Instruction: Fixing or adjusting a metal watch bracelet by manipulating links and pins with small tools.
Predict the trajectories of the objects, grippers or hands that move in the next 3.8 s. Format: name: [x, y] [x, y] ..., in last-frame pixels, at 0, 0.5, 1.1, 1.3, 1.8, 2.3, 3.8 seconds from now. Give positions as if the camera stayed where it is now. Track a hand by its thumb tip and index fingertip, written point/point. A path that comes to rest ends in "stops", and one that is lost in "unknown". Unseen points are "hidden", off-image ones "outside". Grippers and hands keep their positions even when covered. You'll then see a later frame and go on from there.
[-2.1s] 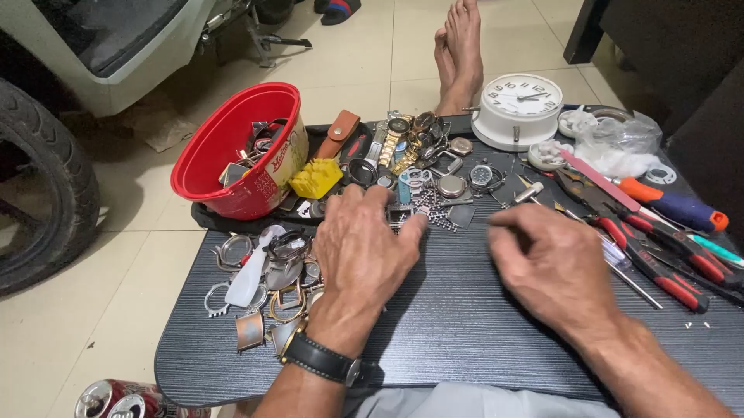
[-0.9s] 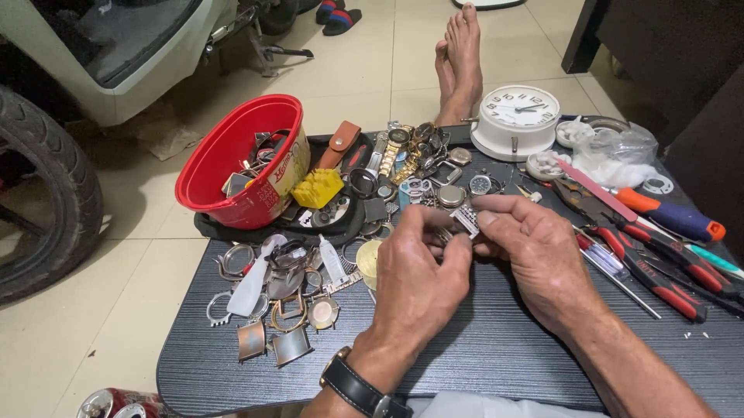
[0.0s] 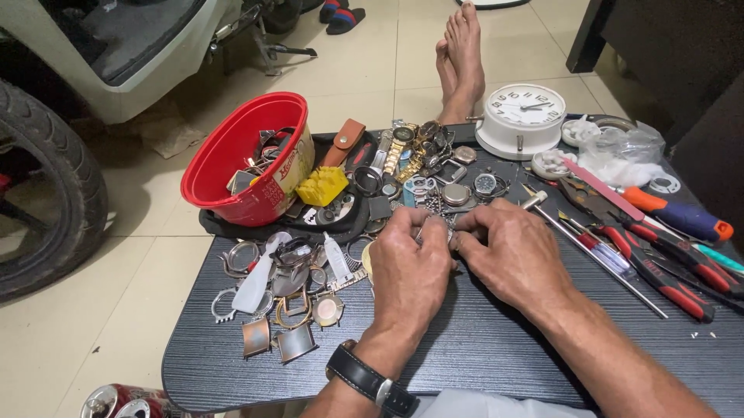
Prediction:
square steel watch with link bracelet: [450, 235] [459, 239] [466, 238] [445, 235] [476, 233] [476, 242] [440, 229]
left hand: [432, 225]/[441, 225] [442, 227]/[456, 231] [451, 231]/[464, 238] [431, 222]/[446, 227] [467, 231]/[473, 240] [463, 226]/[470, 232] [427, 214]/[434, 216]
right hand: [462, 240]/[461, 233] [479, 222]/[481, 213] [471, 227]/[474, 216] [503, 219]/[489, 190] [486, 222]/[488, 215] [480, 230]/[475, 214] [477, 225]/[484, 212]

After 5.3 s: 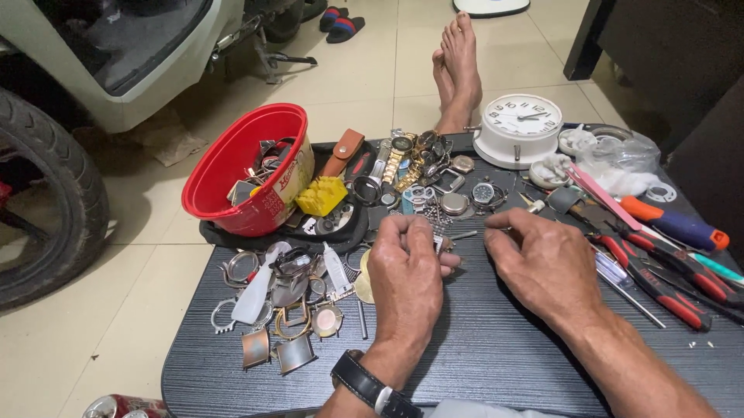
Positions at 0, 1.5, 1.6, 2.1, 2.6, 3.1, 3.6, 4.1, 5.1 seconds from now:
square steel watch with link bracelet: [439, 242] [422, 240] [421, 239] [418, 237] [422, 239] [437, 243] [446, 243] stops
small steel pin tool: [464, 235] hidden hidden [484, 240] hidden hidden hidden hidden hidden
left hand: [426, 224]/[433, 225] [404, 221]/[413, 222] [402, 220]/[413, 222] [402, 219]/[409, 216] [403, 221]/[414, 223] [417, 227]/[431, 229] [424, 229]/[440, 234] [425, 230]/[441, 236] [423, 226]/[440, 230]
right hand: [495, 236]/[492, 230] [461, 242]/[465, 248] [465, 238]/[462, 239] [498, 245]/[504, 251] [452, 243]/[455, 247] [469, 239]/[461, 230] [470, 244]/[477, 220] [466, 244]/[479, 220] [486, 234]/[471, 216]

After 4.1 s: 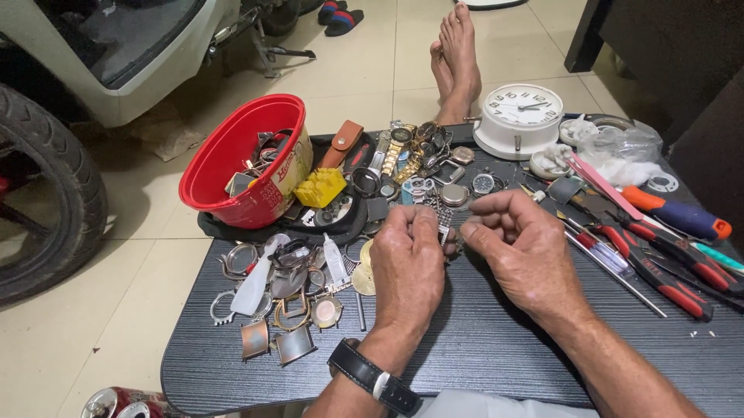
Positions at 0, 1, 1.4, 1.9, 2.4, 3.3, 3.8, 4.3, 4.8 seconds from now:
right hand: [465, 233]/[477, 208] [485, 222]/[469, 204] [468, 220]/[475, 209] [457, 235]/[455, 225] [460, 237]/[454, 229] [464, 235]/[456, 232] [462, 236]/[455, 232] [461, 238]/[453, 239] [483, 216]/[474, 197]

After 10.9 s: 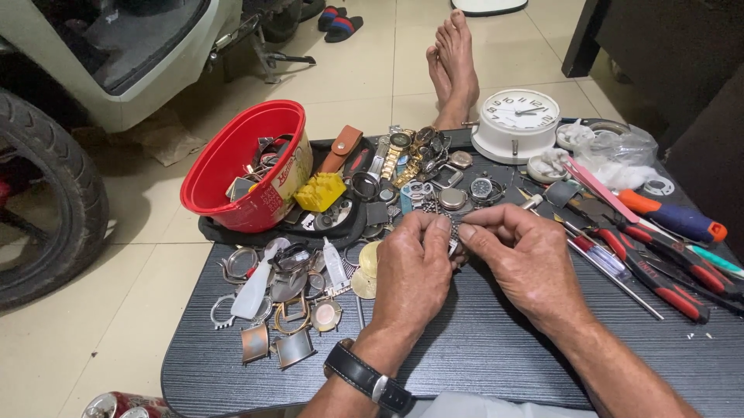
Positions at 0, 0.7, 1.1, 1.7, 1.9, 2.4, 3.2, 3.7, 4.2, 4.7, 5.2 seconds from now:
left hand: [442, 222]/[453, 232] [428, 215]/[440, 223] [428, 215]/[440, 223] [429, 216]/[441, 224] [429, 216]/[442, 225] stops
right hand: [465, 234]/[469, 220] [462, 237]/[463, 227] [465, 237]/[465, 228] [462, 237]/[464, 231] [461, 238]/[461, 232] [461, 239]/[460, 228] [457, 239]/[457, 235] stops

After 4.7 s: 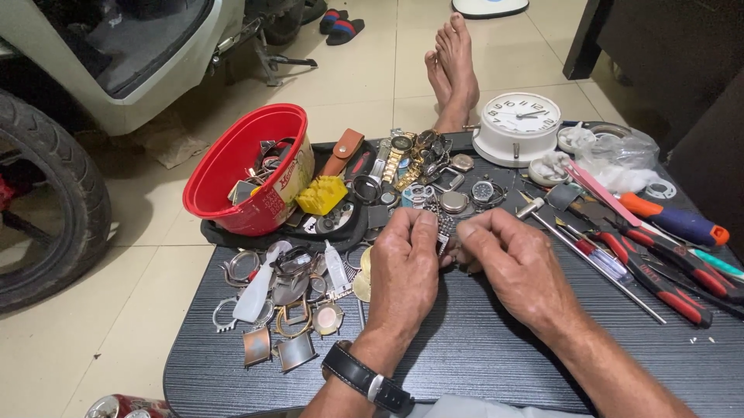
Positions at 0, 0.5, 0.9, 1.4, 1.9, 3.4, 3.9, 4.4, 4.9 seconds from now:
square steel watch with link bracelet: [444, 239] [446, 241] [447, 241] [448, 242] [451, 243] [454, 245] [455, 246] stops
left hand: [426, 219]/[443, 231] [428, 220]/[443, 234] [428, 220]/[443, 234] [429, 219]/[446, 234] [433, 220]/[447, 236] [435, 225]/[445, 227] stops
right hand: [462, 230]/[457, 240] [459, 246]/[457, 241] [460, 246]/[463, 237] [463, 239]/[457, 240] [466, 233]/[458, 242] [467, 230]/[459, 233] [472, 230]/[464, 240] [475, 231]/[465, 240] [485, 217]/[479, 223]

